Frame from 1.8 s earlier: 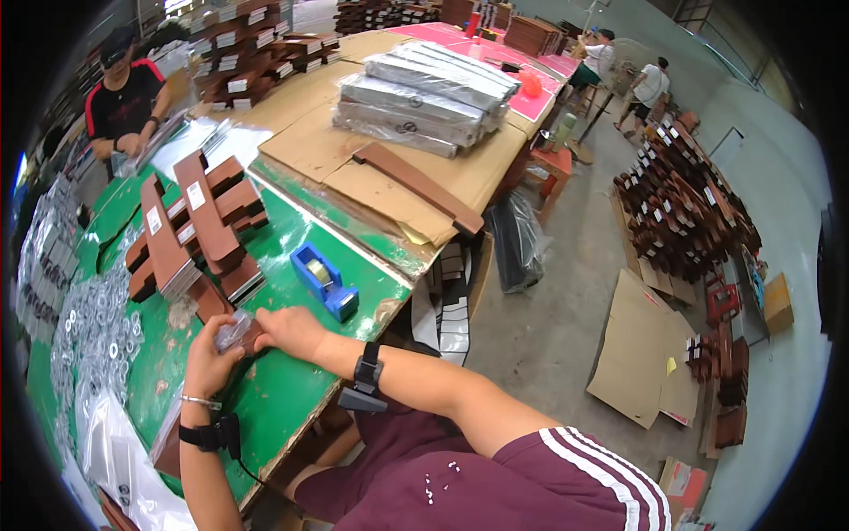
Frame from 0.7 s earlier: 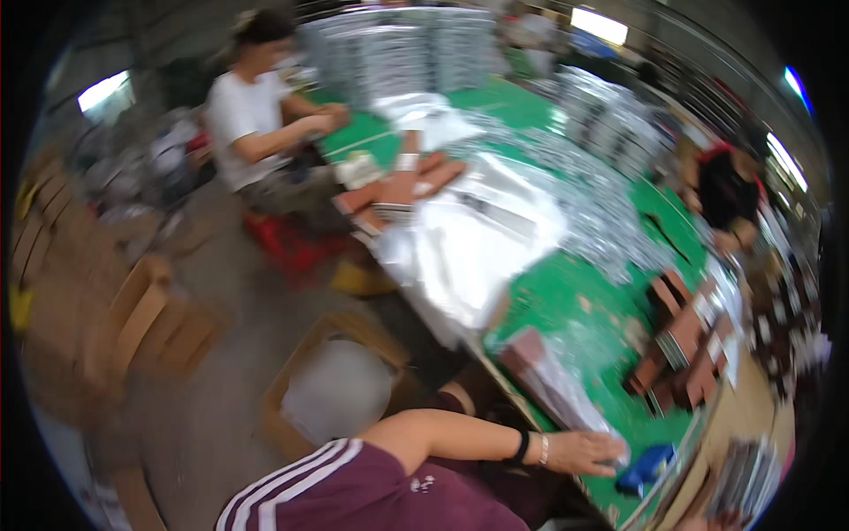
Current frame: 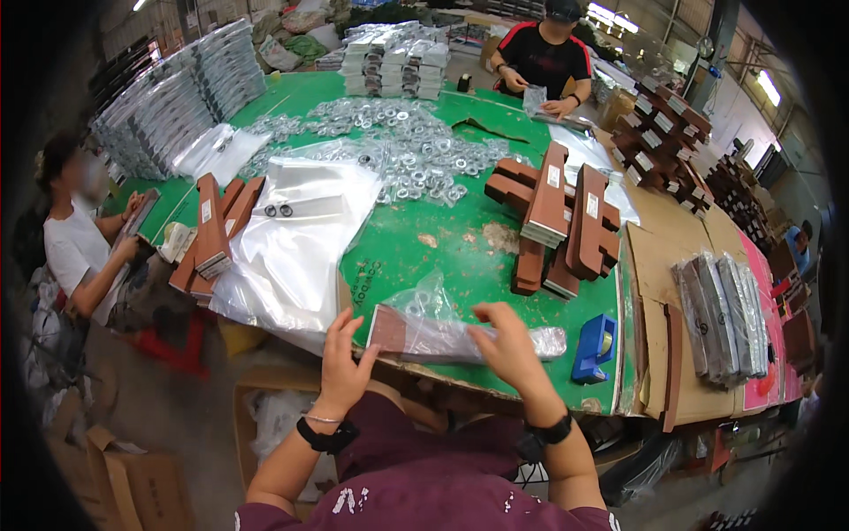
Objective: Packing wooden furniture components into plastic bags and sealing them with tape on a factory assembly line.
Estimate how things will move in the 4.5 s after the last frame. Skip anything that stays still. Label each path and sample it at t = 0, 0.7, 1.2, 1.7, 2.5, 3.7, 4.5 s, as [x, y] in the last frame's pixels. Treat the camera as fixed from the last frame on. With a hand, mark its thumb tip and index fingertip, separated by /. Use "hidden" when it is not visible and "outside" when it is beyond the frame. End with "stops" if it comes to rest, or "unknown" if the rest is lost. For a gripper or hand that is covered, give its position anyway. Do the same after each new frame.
plastic-wrapped bundle of wooden parts: [458, 340] [459, 333] [454, 336] [462, 351] [461, 357] [482, 355] [481, 341]
left hand: [377, 348]/[364, 322] [398, 345]/[379, 307] [408, 322]/[386, 287] [420, 325]/[406, 305] [400, 341]/[395, 317] [415, 327]/[422, 314] [405, 346]/[424, 332]
right hand: [471, 330]/[476, 309] [432, 283]/[438, 286] [438, 275]/[439, 279] [422, 311]/[432, 299] [423, 323]/[414, 314] [429, 365]/[421, 357] [421, 360]/[414, 353]

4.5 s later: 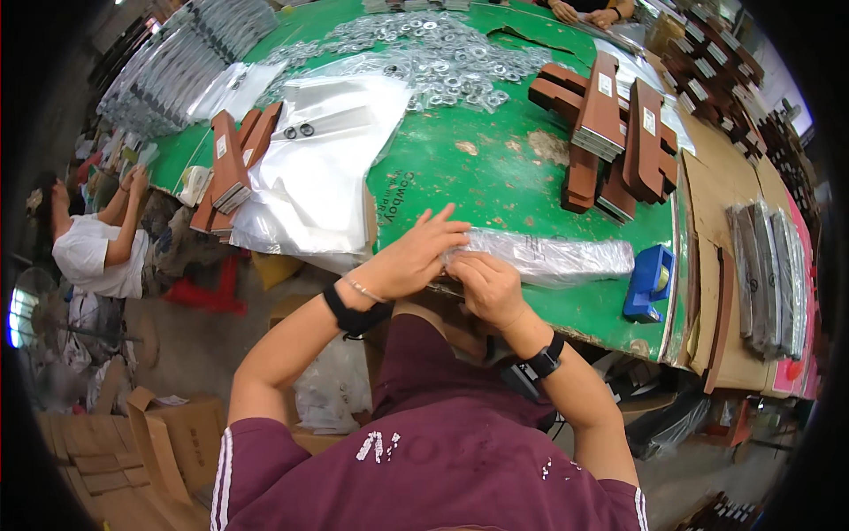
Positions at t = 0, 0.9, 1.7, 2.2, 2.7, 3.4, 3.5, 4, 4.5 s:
plastic-wrapped bundle of wooden parts: [528, 258] [527, 259] [537, 251] [535, 255] [521, 257] [525, 235] [523, 233] [529, 229] [539, 229]
left hand: [442, 262]/[463, 245] [430, 260]/[429, 260] [432, 260]/[437, 251] [426, 263]/[452, 242] [437, 230]/[441, 222] [448, 191]/[462, 188] [451, 193]/[465, 189] [457, 227]/[471, 203] [457, 227]/[463, 206]
right hand: [460, 277]/[451, 269] [529, 285]/[519, 272] [533, 294]/[531, 273] [511, 305]/[514, 289] [530, 255]/[528, 241] [507, 247]/[534, 240] [508, 245]/[536, 239] [510, 248]/[538, 241] [481, 222]/[481, 211]

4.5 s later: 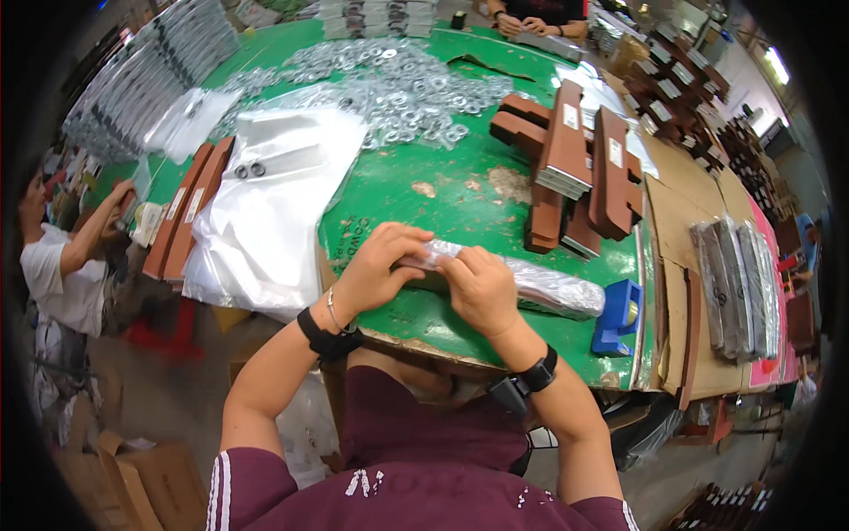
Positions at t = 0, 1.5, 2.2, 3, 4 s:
left hand: [418, 277]/[424, 256] [422, 252]/[431, 240] [417, 260]/[441, 243] [396, 263]/[435, 256] [391, 291]/[410, 279]
right hand: [443, 272]/[443, 260] [501, 283]/[497, 266] [477, 287]/[462, 263] [636, 321]/[642, 322] [645, 342]/[649, 342]

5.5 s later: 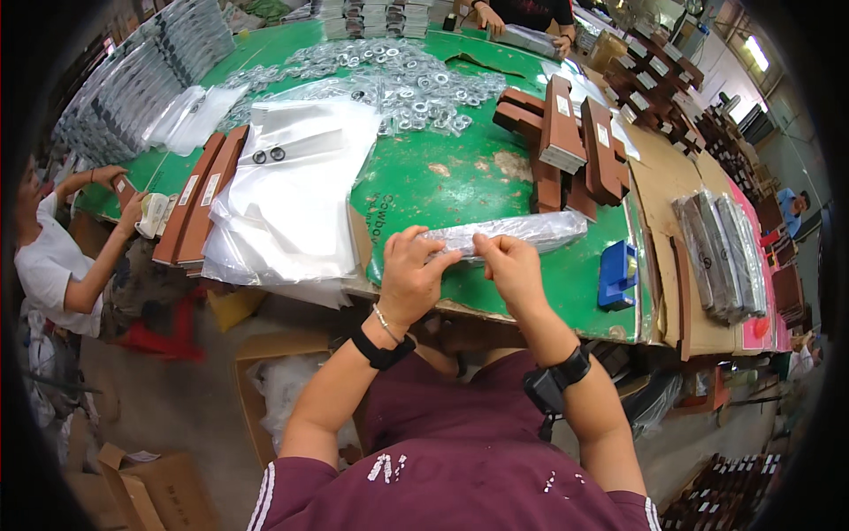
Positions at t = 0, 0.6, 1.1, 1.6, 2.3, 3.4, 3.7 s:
plastic-wrapped bundle of wooden parts: [501, 236] [504, 234] [496, 232] [499, 230] [497, 241] [742, 202] [731, 243]
left hand: [438, 261]/[456, 255] [439, 254]/[464, 239] [439, 227]/[451, 216] [431, 212]/[443, 203] [412, 241]/[427, 214] [431, 282]/[450, 267] [438, 287]/[455, 274]
right hand: [474, 235]/[474, 256] [465, 254]/[469, 267] [456, 245]/[471, 249] [471, 258]/[496, 255] [467, 272]/[489, 213] [753, 265]/[768, 258] [731, 283]/[745, 273]

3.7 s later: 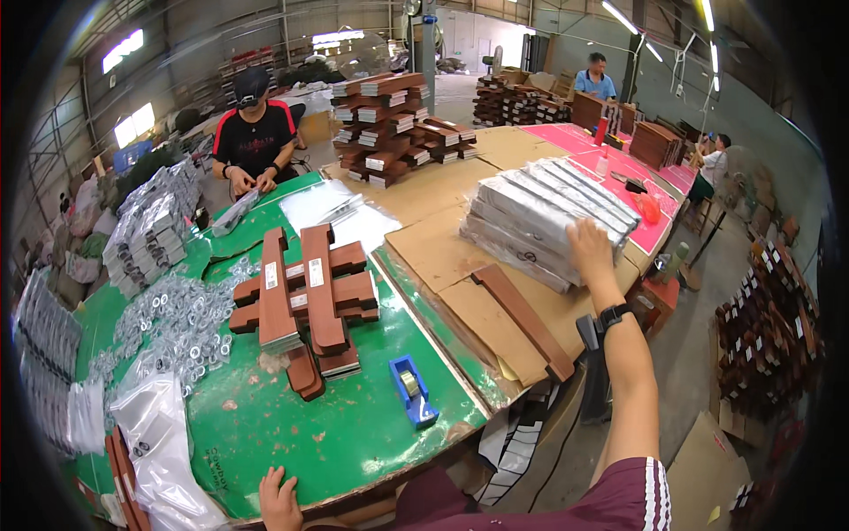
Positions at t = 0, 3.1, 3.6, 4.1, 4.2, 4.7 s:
plastic-wrapped bundle of wooden parts: [541, 212] hidden hidden hidden hidden [521, 233]
clear plastic bag: hidden outside outside outside outside [233, 491]
left hand: [291, 492]/[293, 478] outside outside outside outside [279, 509]/[278, 503]

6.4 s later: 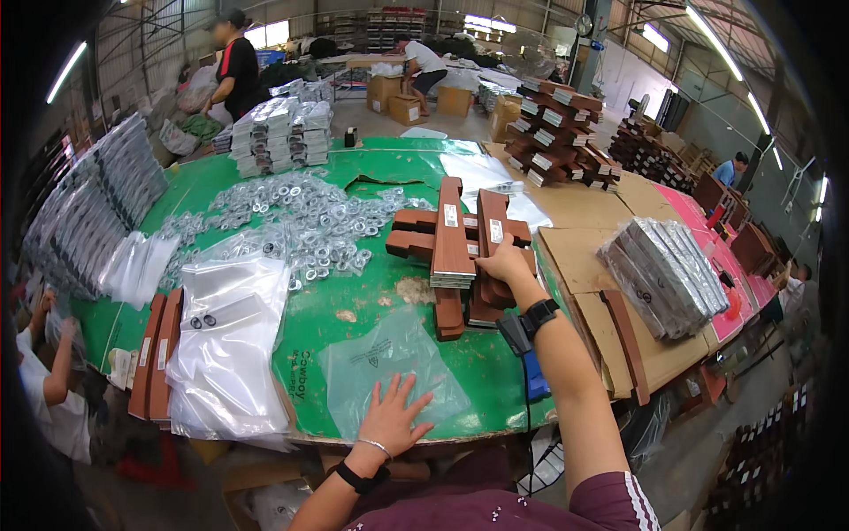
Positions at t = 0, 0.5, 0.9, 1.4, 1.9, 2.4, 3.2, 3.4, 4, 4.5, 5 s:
brown wooden slat with white label: [496, 244] [514, 234] [565, 264] [564, 284] stops
plain brown wooden slat: hidden [500, 254] [500, 254] [498, 253] [518, 237] [370, 358] [385, 385] [391, 389] [409, 391] [408, 398] [412, 403]
right hand: [476, 262]/[506, 243] [504, 251]/[523, 230] [553, 275]/[564, 264] [495, 256]/[514, 248] [515, 245]/[528, 235] [424, 380]/[414, 354] [430, 407]/[418, 387] [435, 409]/[422, 390] [445, 413]/[436, 393] [449, 414]/[438, 394] [457, 448]/[439, 404]

